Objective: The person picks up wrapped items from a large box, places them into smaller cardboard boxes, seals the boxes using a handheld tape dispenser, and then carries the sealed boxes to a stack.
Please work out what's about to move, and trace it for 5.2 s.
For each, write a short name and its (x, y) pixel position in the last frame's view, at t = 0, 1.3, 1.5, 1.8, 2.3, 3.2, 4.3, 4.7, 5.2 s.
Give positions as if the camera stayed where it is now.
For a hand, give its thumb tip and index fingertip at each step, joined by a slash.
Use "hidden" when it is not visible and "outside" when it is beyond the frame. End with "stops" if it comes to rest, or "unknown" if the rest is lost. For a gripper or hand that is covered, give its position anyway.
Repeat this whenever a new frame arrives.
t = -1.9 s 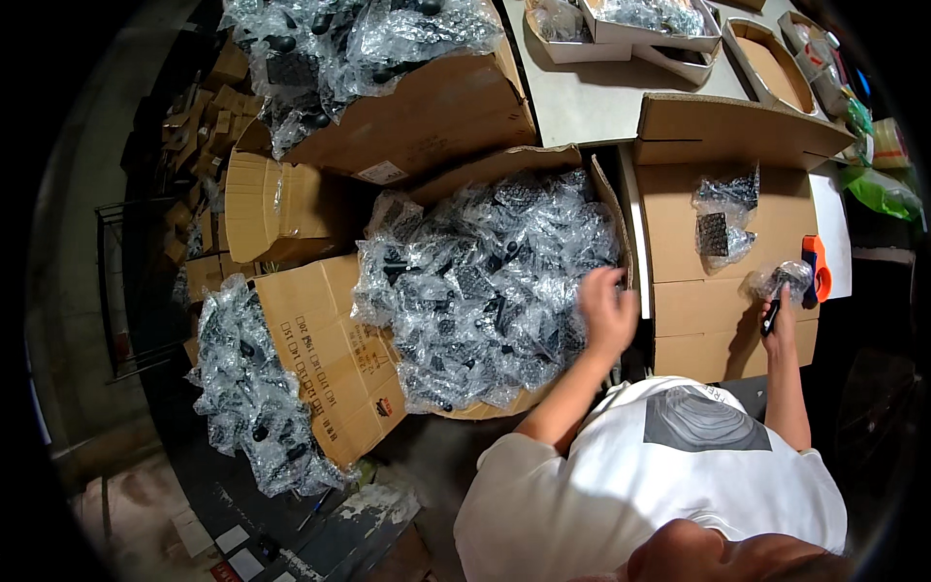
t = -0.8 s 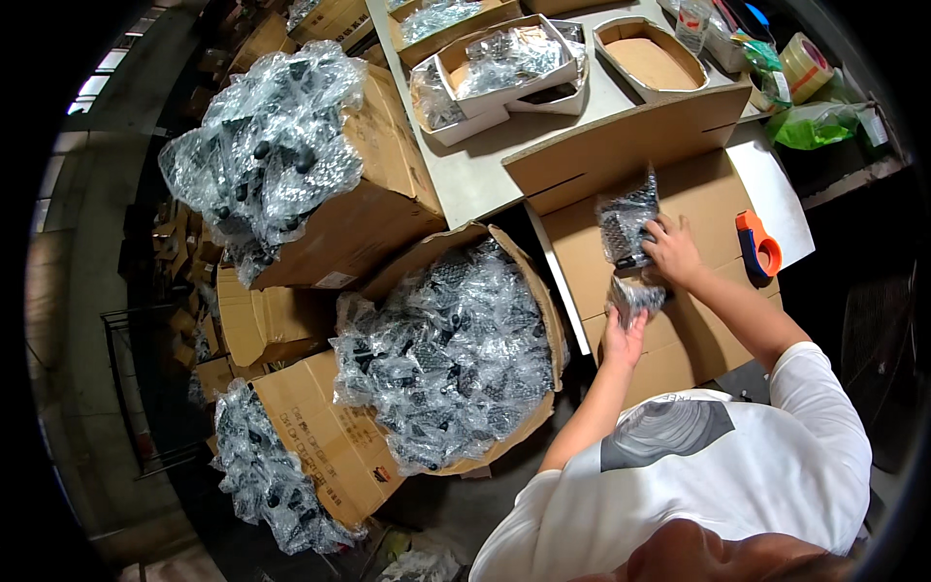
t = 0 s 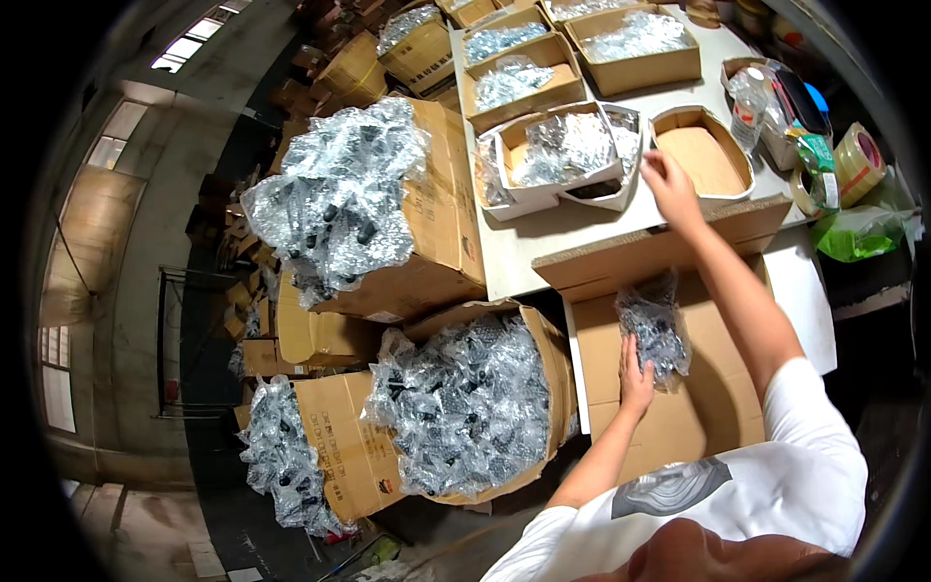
orange and blue tape dispenser: (774, 364) (774, 364) (774, 364) (774, 364) (774, 364) (774, 364) (782, 311) (806, 291) (712, 352)
brown folding cardboard box: (684, 371) (684, 371) (684, 371) (684, 371) (684, 371) (683, 378) (682, 325) (679, 327) (686, 324)
white cardboard tray: (559, 151) (770, 324) (749, 309) (698, 319) (780, 268) (675, 98) stops
clear bags of hardware: (564, 147) (765, 328) (724, 319) (720, 321) (713, 322) (714, 322) hidden hidden hidden
left hand: (649, 360)/(631, 335) (656, 345)/(629, 320) (664, 333)/(642, 306) (651, 330)/(634, 303) (706, 373)/(710, 338) (656, 473)/(683, 457) (673, 341)/(667, 306) (679, 348)/(673, 313) (690, 304)/(699, 317)
right hand: (645, 173)/(645, 164) (782, 397)/(796, 355) (732, 380)/(767, 362) (723, 374)/(733, 365) (773, 350)/(805, 330) (675, 248)/(669, 202) (756, 336)/(759, 319) (792, 311)/(810, 292) (709, 389)/(729, 368)

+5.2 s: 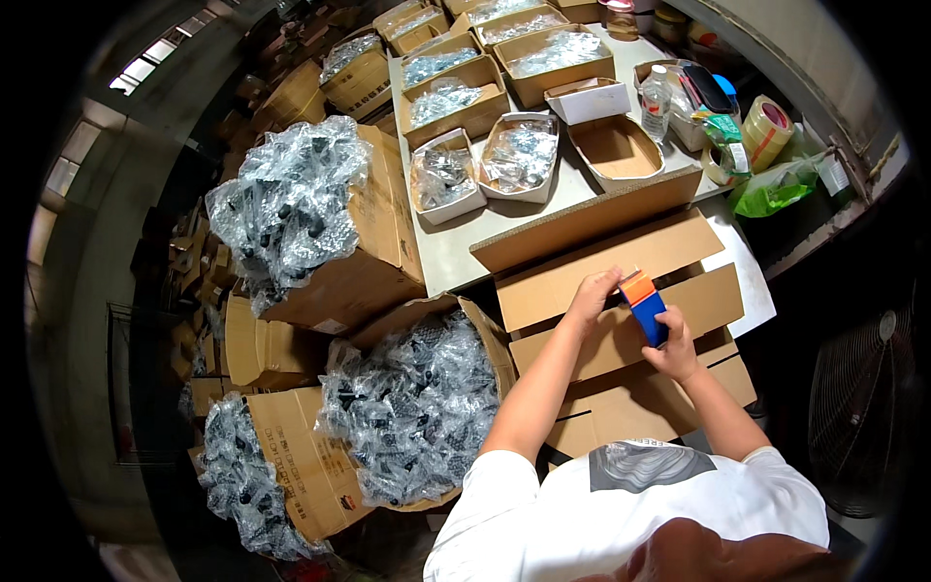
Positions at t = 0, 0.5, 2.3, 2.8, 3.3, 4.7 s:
orange and blue tape dispenser: (643, 304) (654, 354) (688, 377) (651, 260) (662, 283) (666, 300)
brown folding cardboard box: (618, 298) (620, 299) (616, 302) (593, 301) (577, 325) (622, 333)
left hand: (614, 269)/(626, 282) (604, 242)/(594, 246) (644, 353)/(638, 308) (619, 354)/(596, 331) (573, 345)/(594, 362) (589, 337)/(581, 346)
right hand: (649, 343)/(662, 315) (656, 389)/(662, 351) (682, 363)/(680, 353) (631, 296)/(620, 274) (537, 290)/(527, 269) (655, 328)/(648, 303)

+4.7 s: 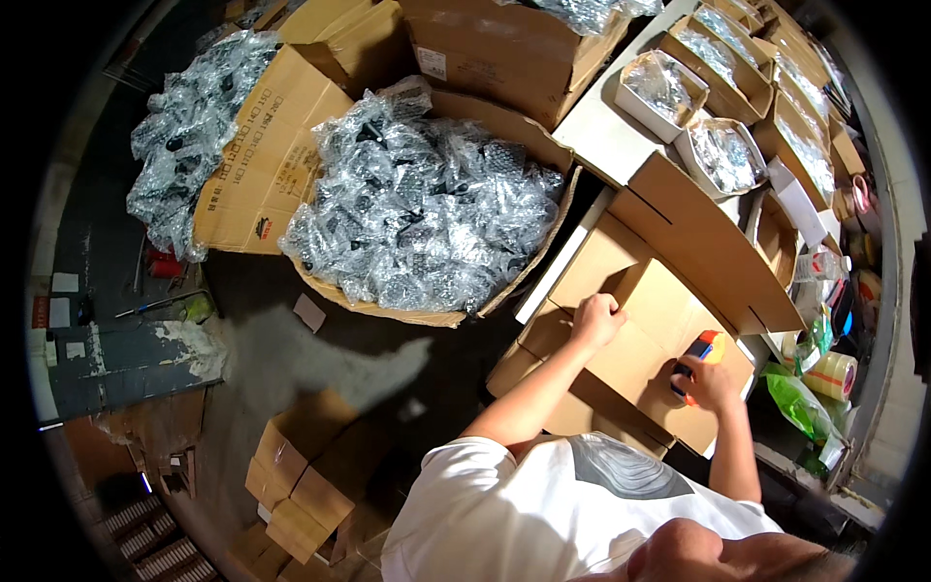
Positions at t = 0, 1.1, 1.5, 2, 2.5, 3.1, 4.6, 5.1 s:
orange and blue tape dispenser: (698, 364) (678, 351) (665, 340) (703, 381) (696, 382) (696, 382) (696, 398) (728, 393)
brown folding cardboard box: (666, 349) (664, 359) (669, 359) (674, 360) (669, 387) (654, 380) (654, 414) (648, 405)
left hand: (626, 316)/(611, 313) (599, 283)/(605, 294) (599, 300)/(593, 298) (633, 287)/(626, 257) (692, 323)/(679, 322) (689, 323)/(669, 328) (678, 410)/(673, 394) (668, 425)/(675, 392)
right hand: (675, 371)/(686, 350) (693, 379)/(683, 342) (678, 371)/(667, 332) (709, 413)/(710, 375) (661, 422)/(692, 416) (664, 415)/(663, 400) (698, 401)/(704, 400) (704, 406)/(713, 403)

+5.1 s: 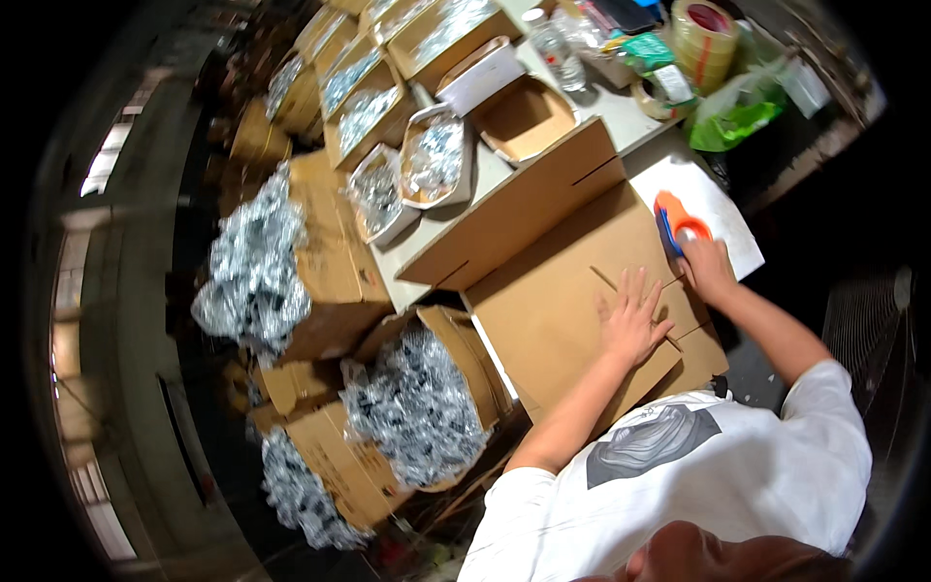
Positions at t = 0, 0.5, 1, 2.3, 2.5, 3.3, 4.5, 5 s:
orange and blue tape dispenser: (678, 227) (643, 289) stops
brown folding cardboard box: (618, 349) (589, 355) (541, 505) outside outside hidden hidden hidden
bubble-wrapped black part: hidden hidden hidden hidden hidden hidden (576, 291) (563, 252)
bubble-wrapped black part: hidden hidden hidden hidden hidden hidden (485, 320) (535, 325)
left hand: (667, 325)/(645, 296) (538, 391)/(549, 374) (531, 509)/(518, 490) (584, 558)/(588, 550) (524, 533)/(525, 525) (466, 403)/(439, 391) (492, 322)/(516, 328) (531, 335)/(531, 331)
right hand: (681, 263)/(683, 249) (629, 298)/(621, 281) (557, 439)/(558, 432) (563, 520)/(559, 511) (546, 447)/(543, 435) (572, 396)/(572, 388) (567, 307)/(566, 302) (555, 278)/(563, 281)

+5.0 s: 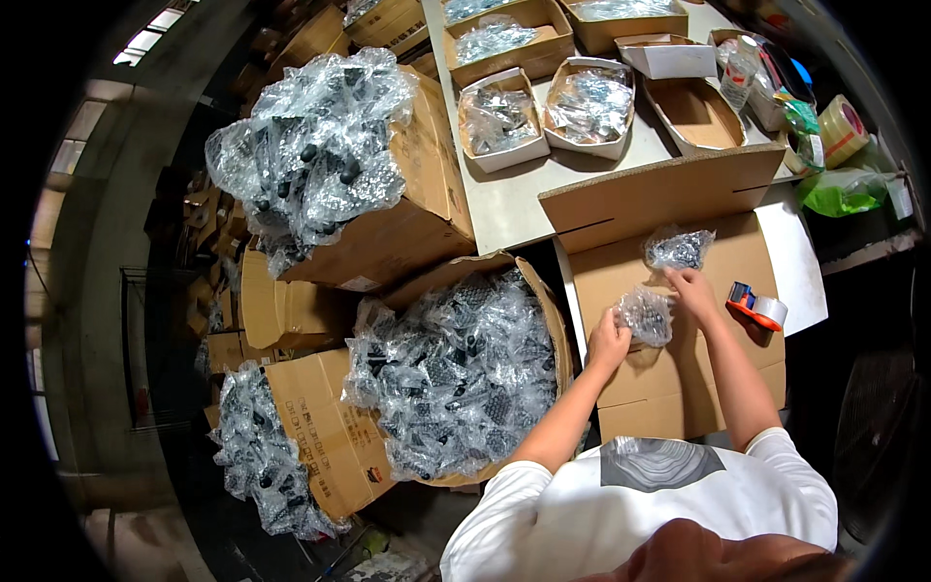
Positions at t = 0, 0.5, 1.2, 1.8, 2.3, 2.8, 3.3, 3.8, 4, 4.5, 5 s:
orange and blue tape dispenser: (755, 307) (755, 307) (755, 307) (755, 307) (755, 307) (755, 307) (755, 307) (748, 300) (774, 292) (790, 274) (790, 274)
bubble-wrapped black part: (644, 316) (647, 328) (656, 303) (656, 303) (656, 303) (657, 303) (682, 321) (678, 346) (680, 336) (674, 327) (677, 327)
bubble-wrapped black part: hidden hidden hidden hidden hidden (495, 294) (654, 264) (640, 268) (645, 261) (640, 274) (640, 274)
left hand: (620, 328)/(618, 323) (621, 328)/(625, 317) (520, 361)/(520, 335) (484, 349)/(470, 333) (539, 327)/(538, 300) (505, 316)/(507, 271) (666, 295)/(671, 274) (693, 329)/(684, 307) (666, 298)/(640, 269) (655, 330)/(618, 282) (658, 317)/(634, 281)
right hand: (668, 273)/(672, 279) (659, 327)/(653, 293) (631, 334)/(625, 309) (608, 393)/(607, 374) (651, 398)/(658, 376) (674, 309)/(675, 295) (686, 342)/(698, 307) (758, 315)/(755, 294) (786, 292)/(785, 274) (691, 254)/(694, 229) (613, 121)/(621, 123)

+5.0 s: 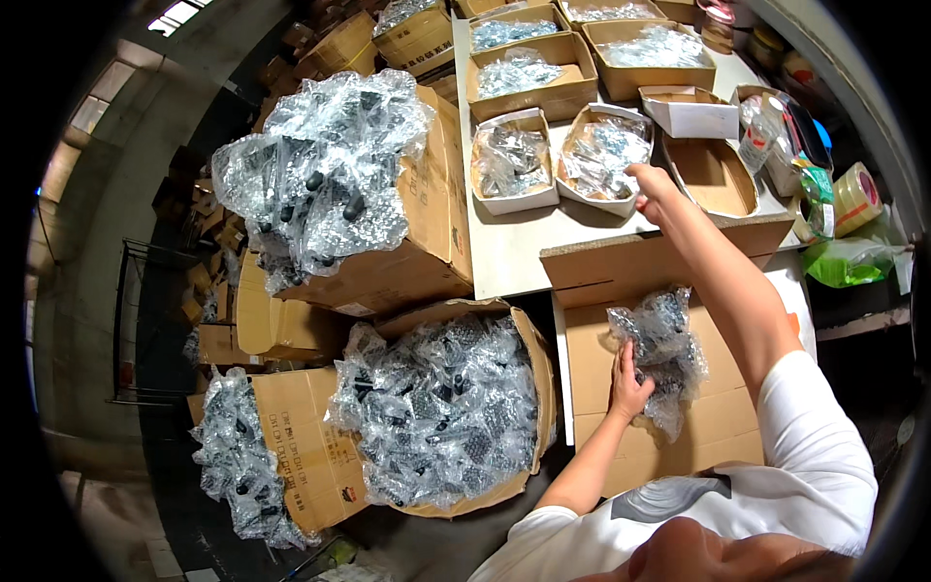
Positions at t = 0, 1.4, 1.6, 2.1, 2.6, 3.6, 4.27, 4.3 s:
white cardboard tray: (604, 159) (732, 213) (787, 314) (715, 340) (768, 337) (703, 174) (642, 176) (642, 176)
clear bags of hardware: (604, 157) (739, 207) (787, 312) (744, 331) (709, 344) stops
left hand: (649, 377)/(630, 339) (655, 379)/(641, 348) (648, 371)/(633, 343) (646, 361)/(629, 333) (641, 368)/(624, 338) (694, 456)/(709, 443) (668, 464)/(669, 455) (669, 458)/(668, 451)
right hand: (631, 176)/(638, 178) (779, 319)/(750, 289) (806, 404)/(799, 357) (709, 411)/(736, 380) (762, 402)/(784, 394) (769, 221)/(767, 220) (696, 297)/(697, 245) (696, 307)/(696, 254)

